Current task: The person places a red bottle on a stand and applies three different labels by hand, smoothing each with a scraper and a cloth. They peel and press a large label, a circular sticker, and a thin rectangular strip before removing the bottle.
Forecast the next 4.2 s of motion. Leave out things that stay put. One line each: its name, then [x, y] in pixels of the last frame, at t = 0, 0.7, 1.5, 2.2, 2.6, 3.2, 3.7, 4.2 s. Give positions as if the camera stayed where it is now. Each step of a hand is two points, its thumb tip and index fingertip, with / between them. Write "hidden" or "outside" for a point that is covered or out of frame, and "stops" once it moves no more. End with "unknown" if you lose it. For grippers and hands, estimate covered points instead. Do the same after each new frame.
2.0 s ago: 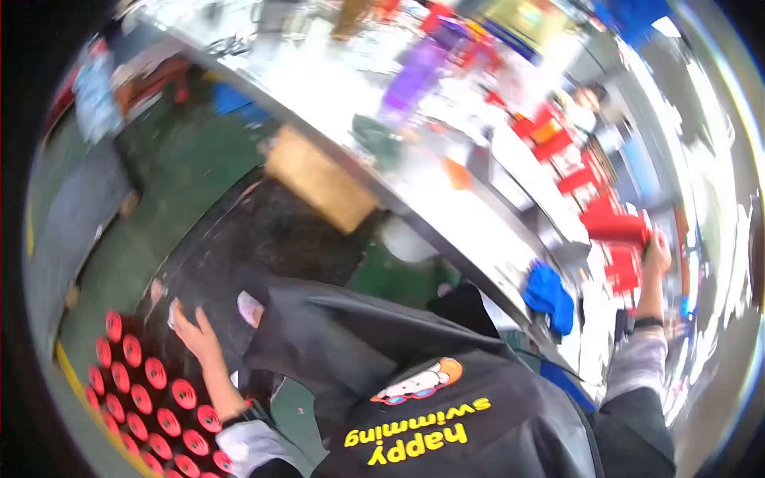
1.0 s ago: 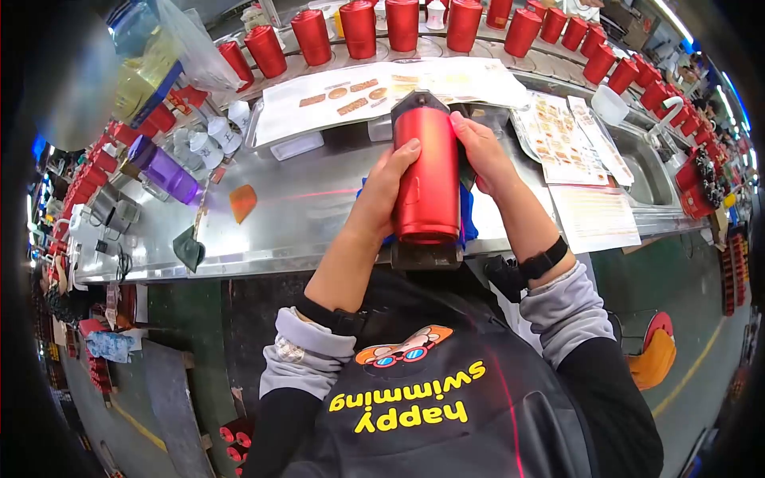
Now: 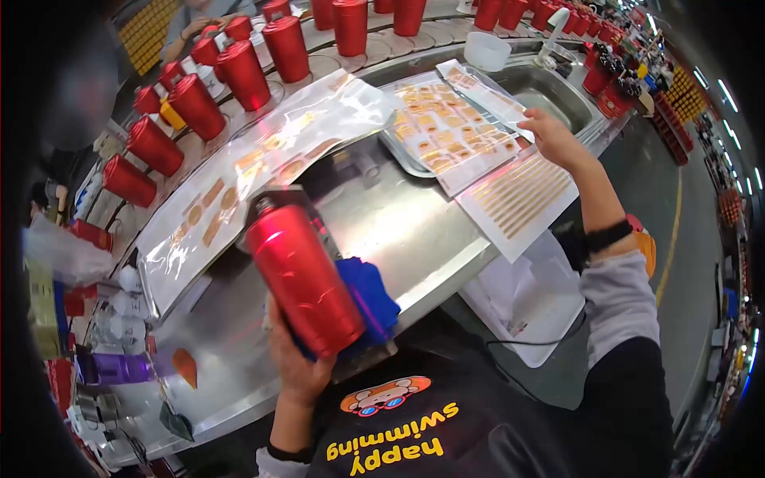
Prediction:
red bottle: [304, 278] [296, 301] [302, 268] [282, 348] [282, 348] [294, 272] [286, 280] [288, 286]
dark green scraper: hidden hidden hidden hidden hidden hidden [373, 123] [307, 220]
large label with gold characters: hidden [406, 90] [370, 78] [253, 241] [309, 235] [414, 111] [330, 152] [286, 266]
left hand: [340, 339]/[271, 296] [332, 362]/[264, 328] [344, 359]/[277, 292] [244, 268]/[253, 260] [290, 244]/[277, 225] [266, 271]/[252, 242] [258, 259]/[268, 231] [293, 280]/[250, 245]
right hand: [532, 132]/[514, 121] [418, 88]/[408, 78] [378, 76]/[386, 68] [300, 229]/[300, 214] [312, 212]/[314, 200] [408, 98]/[411, 94] [344, 142]/[349, 136] [282, 240]/[286, 230]

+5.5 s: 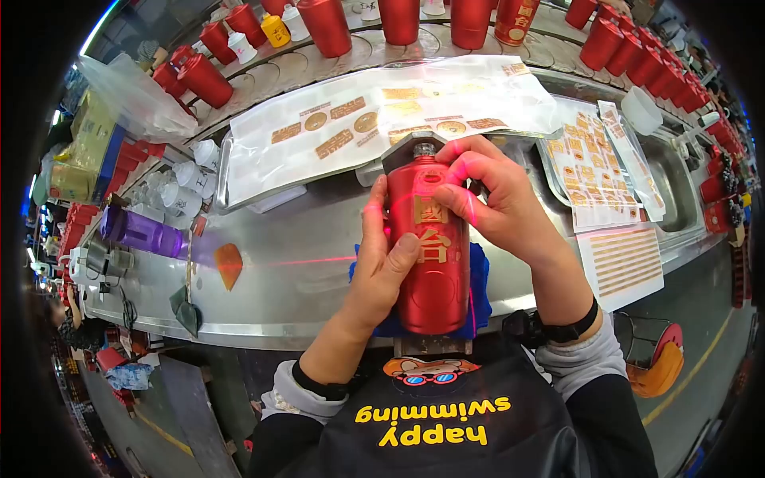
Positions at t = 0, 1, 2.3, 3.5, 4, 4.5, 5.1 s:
dark green scraper: [476, 188] [472, 186] [480, 230] hidden [478, 223] stops
left hand: [416, 233]/[391, 180] [421, 237]/[389, 181] [415, 234]/[390, 180] [420, 191]/[396, 165] [421, 172]/[413, 157] [410, 164]/[417, 157] [417, 164]/[415, 158]
right hand: [439, 195]/[451, 189] [433, 195]/[448, 188] [457, 244]/[463, 175] unknown

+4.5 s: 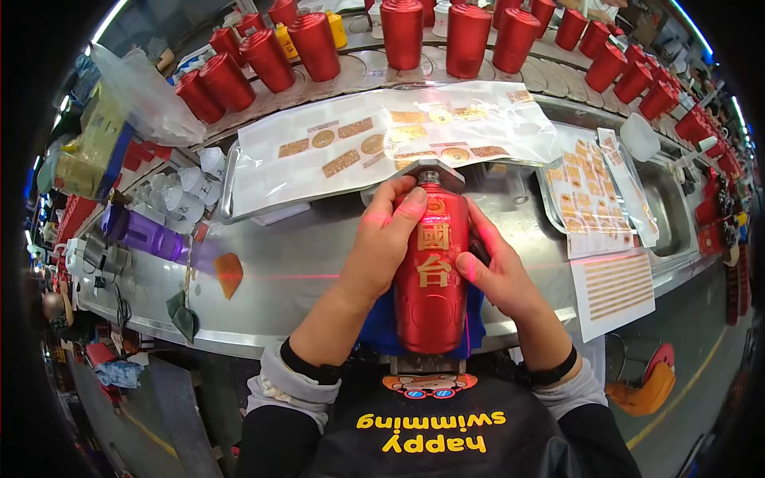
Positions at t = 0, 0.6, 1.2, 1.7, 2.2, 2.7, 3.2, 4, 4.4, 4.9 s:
red bottle: [430, 268] [430, 268] [430, 268] [431, 269] [432, 271] [434, 271] [431, 270] [435, 271] [448, 275] [454, 277]
dark green scraper: [477, 249] [477, 247] [477, 245] [478, 251] [477, 256] [499, 210] [476, 212] [500, 251] [502, 265] [501, 259]
large label with gold characters: [435, 247] [435, 248] [435, 246] [434, 247] [437, 245] [439, 251] [433, 248] [431, 247] [443, 252] [458, 260]
left hand: [417, 191]/[422, 184] [424, 192]/[420, 183] [401, 202]/[408, 181] [424, 255]/[392, 192] [438, 326]/[422, 242] [444, 292]/[451, 235] [413, 246]/[395, 188] [431, 348]/[399, 253] [434, 264]/[442, 228] [444, 240]/[461, 236]

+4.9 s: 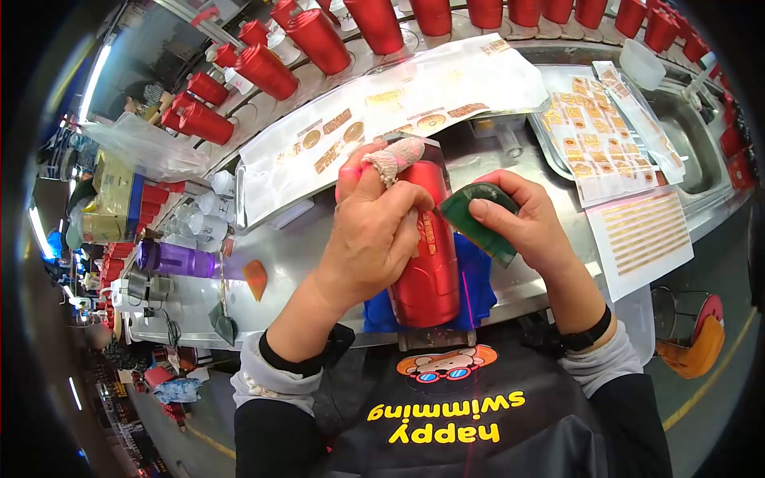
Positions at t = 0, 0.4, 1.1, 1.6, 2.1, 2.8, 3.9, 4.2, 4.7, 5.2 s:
dark green scraper: [479, 219] [476, 224] [475, 231] [475, 232] [481, 232] [515, 259] [526, 280] [523, 279] [524, 276] [527, 264]
large label with gold characters: [424, 227] hidden hidden [411, 222] [416, 219] hidden [393, 234] [399, 230] [406, 223] [410, 213]
left hand: [406, 209]/[423, 202] [419, 217]/[421, 204] [426, 211]/[422, 193] [421, 213]/[413, 180] [426, 234]/[420, 189] [436, 277]/[438, 226] [423, 303]/[399, 254] [417, 309]/[391, 266] [417, 314]/[387, 268] [414, 319]/[382, 274]
right hand: [471, 208]/[467, 197] [467, 212]/[461, 203] [470, 216]/[462, 210] [469, 218]/[461, 213] [479, 218]/[471, 212] [512, 253]/[514, 247] [522, 283]/[517, 268] [522, 282]/[514, 269] [520, 275]/[517, 261] [523, 261]/[522, 250]

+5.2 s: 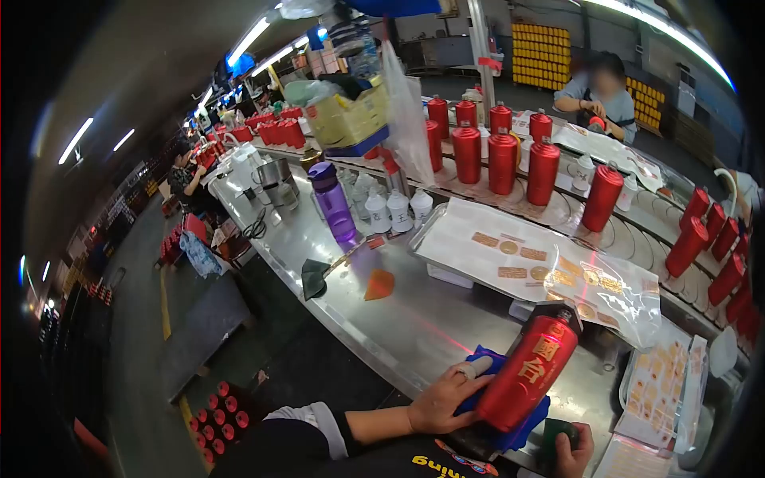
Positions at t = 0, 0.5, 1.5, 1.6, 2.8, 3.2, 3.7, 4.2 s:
dark green scraper: [558, 439] [566, 435] [569, 429] [568, 430] [564, 438] [566, 426] [571, 404] [568, 397]
left hand: [481, 415]/[492, 374] [479, 414]/[487, 375] [477, 414]/[487, 375] [478, 414]/[487, 374] [495, 420]/[503, 356] [521, 400]/[519, 330] [547, 381]/[546, 316] [541, 366]/[557, 329]
right hand: [558, 435]/[562, 428] [570, 430]/[570, 428] [573, 430]/[571, 428] [572, 431]/[571, 428] [568, 431]/[573, 428] [573, 420]/[576, 416] [576, 397]/[579, 392] [573, 386]/[573, 382]

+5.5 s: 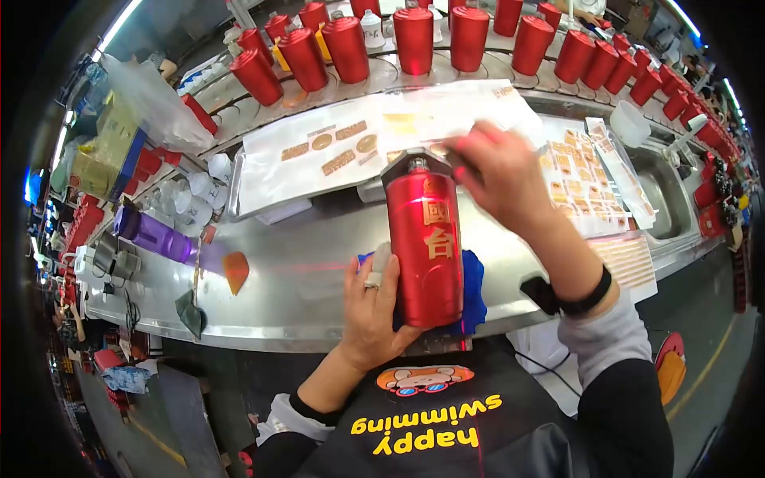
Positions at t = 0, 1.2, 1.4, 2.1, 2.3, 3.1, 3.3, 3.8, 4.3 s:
label with round gold emblem: [445, 119] [445, 119] [445, 119] [434, 95] [423, 89] [445, 266] [427, 284] [416, 282] [417, 283]
left hand: [430, 321]/[393, 256] [422, 299]/[428, 246] [405, 320]/[408, 269] [389, 299]/[385, 260] [357, 239]/[347, 203] [396, 263]/[409, 257] [388, 286]/[395, 280] [376, 290]/[384, 281] [379, 290]/[386, 285]
right hand: [450, 181]/[446, 161] [544, 143]/[522, 125] [520, 111]/[490, 107] [450, 77]/[456, 72] [436, 70]/[436, 60] [486, 280]/[494, 276] [479, 288]/[482, 291] [463, 278]/[469, 286] [461, 277]/[468, 282]

